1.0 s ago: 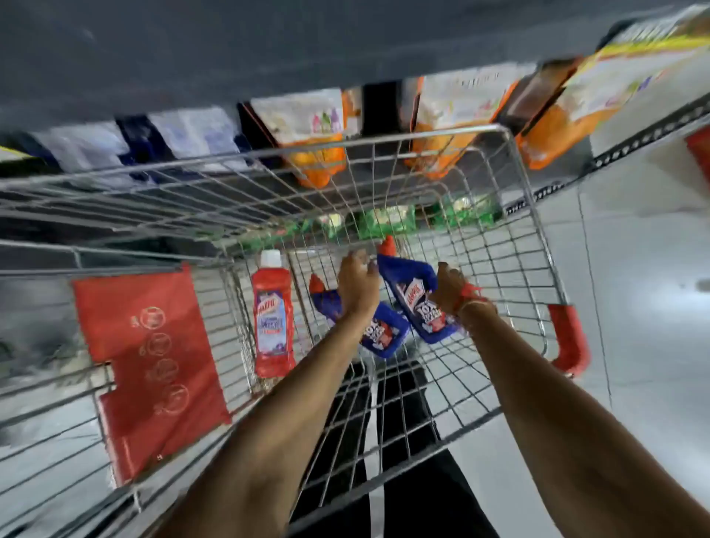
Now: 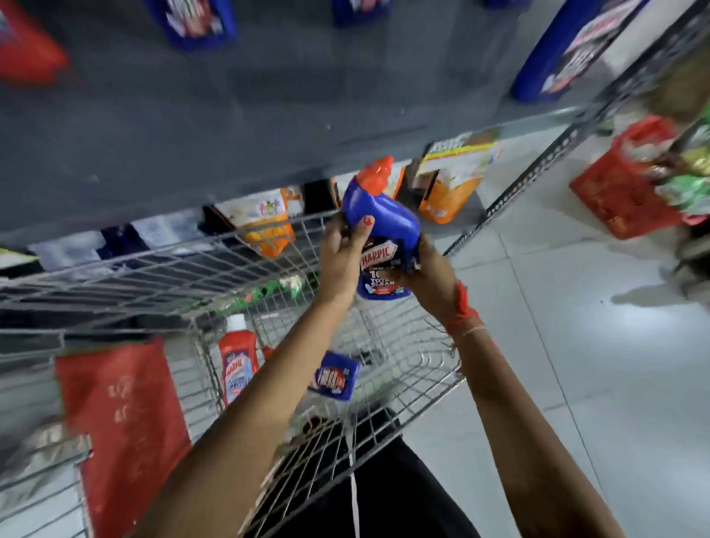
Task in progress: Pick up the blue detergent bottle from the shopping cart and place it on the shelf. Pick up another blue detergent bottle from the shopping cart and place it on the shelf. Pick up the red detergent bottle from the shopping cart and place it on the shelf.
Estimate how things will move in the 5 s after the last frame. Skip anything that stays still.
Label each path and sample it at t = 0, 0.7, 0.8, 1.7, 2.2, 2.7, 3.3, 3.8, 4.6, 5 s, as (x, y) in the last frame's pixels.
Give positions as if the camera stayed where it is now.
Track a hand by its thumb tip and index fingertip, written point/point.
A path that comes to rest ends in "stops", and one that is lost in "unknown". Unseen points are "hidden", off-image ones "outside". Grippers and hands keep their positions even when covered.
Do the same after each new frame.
blue detergent bottle: (380, 235) (383, 24) (381, 31) (395, 33) (403, 34) stops
blue detergent bottle: (331, 375) (331, 375) (331, 375) (307, 372) (268, 314) (163, 67) (199, 60) stops
red detergent bottle: (237, 362) (237, 362) (237, 362) (237, 362) (237, 362) (237, 362) (237, 362) (237, 362) (233, 364) (117, 295)
left hand: (372, 217)/(369, 214) outside (368, 12)/(356, 2) (293, 351)/(301, 367) (257, 305)/(247, 292) (144, 75)/(127, 63) (131, 175)/(83, 144) (212, 369)/(216, 371) (223, 375)/(220, 365) (107, 326)/(99, 300)
right hand: (380, 273)/(403, 232) (391, 88)/(425, 45) (398, 96)/(432, 50) (335, 381)/(338, 365) (299, 338)/(305, 305) (228, 150)/(246, 90) (276, 187)/(283, 145) (241, 394)/(259, 376) (249, 406)/(251, 389) (143, 347)/(163, 310)

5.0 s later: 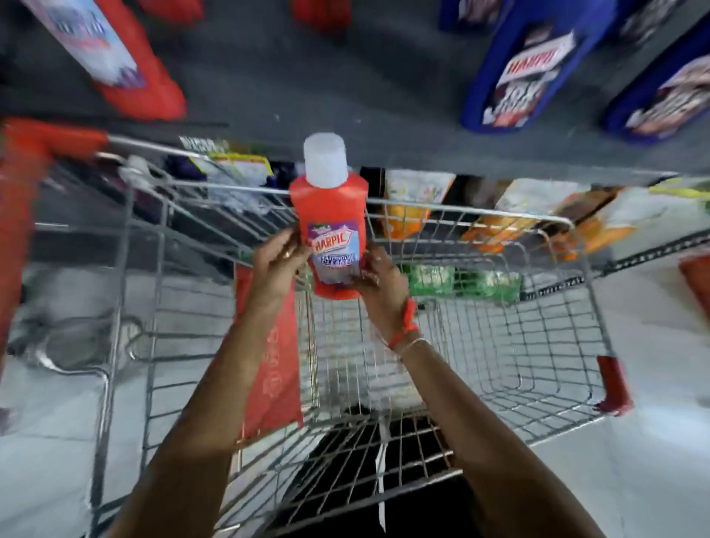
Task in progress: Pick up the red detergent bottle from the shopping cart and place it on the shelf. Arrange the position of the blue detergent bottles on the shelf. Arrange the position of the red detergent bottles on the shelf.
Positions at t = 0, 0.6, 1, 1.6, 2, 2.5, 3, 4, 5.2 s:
blue detergent bottle: (668, 87) (668, 87) (668, 87) (668, 87) (687, 59) outside outside stops
blue detergent bottle: (532, 61) (532, 61) (532, 61) (532, 61) (532, 61) (532, 61) (532, 61) (536, 42) (540, 40)
red detergent bottle: (331, 225) outside stops
left hand: (314, 249)/(310, 224) (291, 18)/outside (261, 23)/outside (669, 51)/(676, 38) (709, 46)/(693, 43) outside (524, 75)/(512, 78) (491, 63)/(489, 88) (310, 50)/(303, 31)
right hand: (342, 277)/(355, 251) (348, 92)/(360, 33) (360, 104)/(383, 47) outside outside outside (624, 144)/(643, 109) (521, 122)/(565, 69) (338, 88)/(354, 63)

